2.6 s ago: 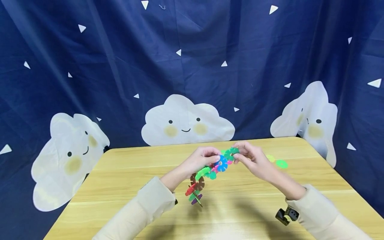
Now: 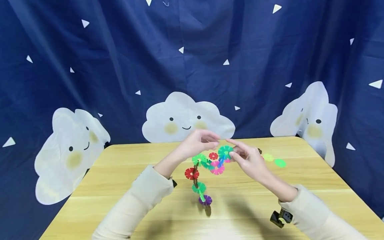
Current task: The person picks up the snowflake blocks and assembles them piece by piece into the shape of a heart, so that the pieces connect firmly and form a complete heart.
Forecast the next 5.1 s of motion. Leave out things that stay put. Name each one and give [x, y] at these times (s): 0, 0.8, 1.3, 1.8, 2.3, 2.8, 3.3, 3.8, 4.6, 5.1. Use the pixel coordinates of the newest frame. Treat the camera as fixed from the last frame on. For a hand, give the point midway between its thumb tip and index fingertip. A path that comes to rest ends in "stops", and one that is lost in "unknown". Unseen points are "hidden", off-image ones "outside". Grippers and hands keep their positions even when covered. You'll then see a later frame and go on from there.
pink snowflake block: hidden hidden [258, 159] [254, 167] [256, 169] [249, 158] [238, 151] [236, 149] [235, 151] [240, 151]
left hand: [219, 143] [224, 149] [221, 149] [221, 149] [224, 151] [222, 150] [221, 148] [222, 149] [225, 149] [222, 145]
right hand: [227, 148] [230, 152] [257, 162] [254, 166] [256, 172] [248, 158] [240, 152] [238, 151] [237, 153] [242, 152]

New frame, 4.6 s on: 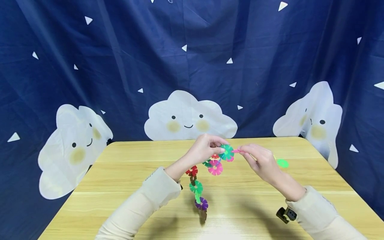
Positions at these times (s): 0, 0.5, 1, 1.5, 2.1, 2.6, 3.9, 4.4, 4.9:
teal snowflake block: [227, 152] [224, 148] [227, 146] [228, 146] [229, 147] [229, 147] [219, 147] stops
pink snowflake block: [237, 151] [242, 151] [237, 149] [237, 148] [238, 149] [237, 149] [230, 151] stops
light green snowflake block: [283, 163] [283, 163] [283, 163] [283, 163] [283, 163] [283, 163] [282, 163] [276, 166] [274, 169]
left hand: [227, 149] [224, 145] [226, 143] [226, 145] [228, 146] [227, 145] [233, 152] stops
right hand: [239, 153] [244, 152] [239, 153] [240, 151] [239, 151] [239, 150] [277, 168] [276, 167] [276, 172]

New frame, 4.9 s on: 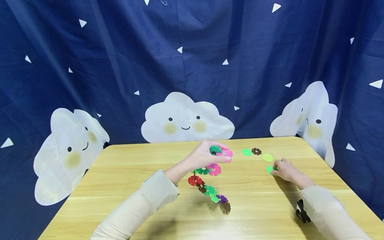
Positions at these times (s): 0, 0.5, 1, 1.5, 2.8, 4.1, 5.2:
multicolored snowflake block chain: [202, 171] [202, 172] [202, 170] [202, 170] [204, 172] [204, 163] [199, 170]
teal snowflake block: [215, 150] [215, 151] [213, 150] [214, 149] [215, 151] [215, 138] hidden
pink snowflake block: [226, 154] [226, 154] [225, 154] [225, 153] [226, 153] [227, 140] hidden
light green snowflake block: [271, 169] [272, 173] [255, 154] [247, 150] [239, 152] [237, 138] [228, 147]
left hand: [230, 155] [229, 156] [229, 154] [228, 153] [230, 154] [229, 138] [227, 143]
right hand: [273, 173] [272, 174] [254, 153] [247, 149] [239, 151] [238, 137] [230, 148]

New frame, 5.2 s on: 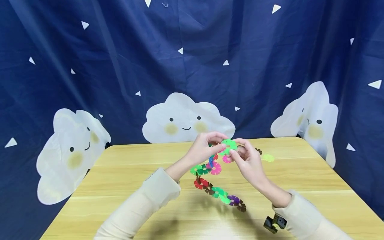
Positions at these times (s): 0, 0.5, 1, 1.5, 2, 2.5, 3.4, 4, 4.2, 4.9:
multicolored snowflake block chain: [200, 170] [198, 172] [192, 173] stops
light green snowflake block: [228, 147] [225, 146] [217, 144] [217, 145] [219, 144] [217, 144] [214, 142] [216, 143] [217, 141] [214, 143]
pink snowflake block: [227, 159] [227, 159] [227, 159] [226, 161] [228, 168] [225, 168] [226, 143] [226, 144] [227, 142] [222, 143]
left hand: [227, 143] [224, 140] [217, 139] [217, 140] [217, 140] [216, 139] [212, 138] [215, 139] [216, 138] [212, 141]
right hand: [230, 147] [230, 148] [229, 160] [226, 168] [230, 171] [228, 170] [228, 145] stops

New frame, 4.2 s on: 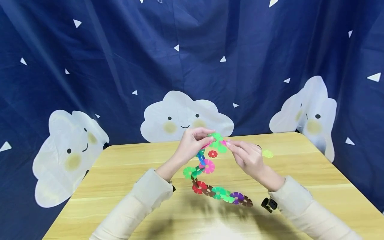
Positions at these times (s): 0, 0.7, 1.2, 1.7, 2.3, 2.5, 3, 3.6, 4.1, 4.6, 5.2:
light green snowflake block: [215, 140] [213, 141] [206, 148] [207, 147] [205, 148] [205, 148] [204, 150] [205, 151] [204, 150] [205, 150] [208, 152]
pink snowflake block: [224, 143] [221, 144] [217, 149] [216, 148] [216, 149] [216, 150] [215, 151] [217, 153] [215, 153] [216, 151] [219, 154]
yellow snowflake block: [268, 154] [268, 154] [268, 154] [268, 154] [267, 153] [267, 153] [265, 160] [267, 165] [261, 160] [238, 150] [231, 154]
left hand: [214, 136] [210, 139] [218, 150] [220, 151] [218, 151] [219, 152] [217, 153] [218, 155] [218, 155] [218, 154] [222, 158]
right hand: [227, 146] [224, 145] [223, 152] [223, 150] [259, 145] [266, 151] [266, 163] [268, 168] [260, 161] [239, 148] [230, 153]

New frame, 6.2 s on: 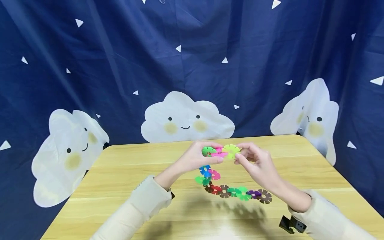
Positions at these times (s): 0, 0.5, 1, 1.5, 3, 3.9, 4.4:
multicolored snowflake block chain: [203, 181] [201, 180] [199, 182] [194, 182] [187, 184] stops
pink snowflake block: [220, 153] [214, 155] [207, 153] [207, 157] [200, 160] stops
yellow snowflake block: [231, 151] [224, 152] [220, 154] [216, 152] [210, 155] stops
brown snowflake block: [257, 150] [257, 150] [257, 150] [257, 150] [256, 150] [254, 162] [254, 166]
left hand: [223, 154] [219, 149] [220, 151] [216, 149] [209, 152] stops
right hand: [236, 153] [229, 154] [224, 157] [228, 154] [255, 156] [253, 163] [253, 166]

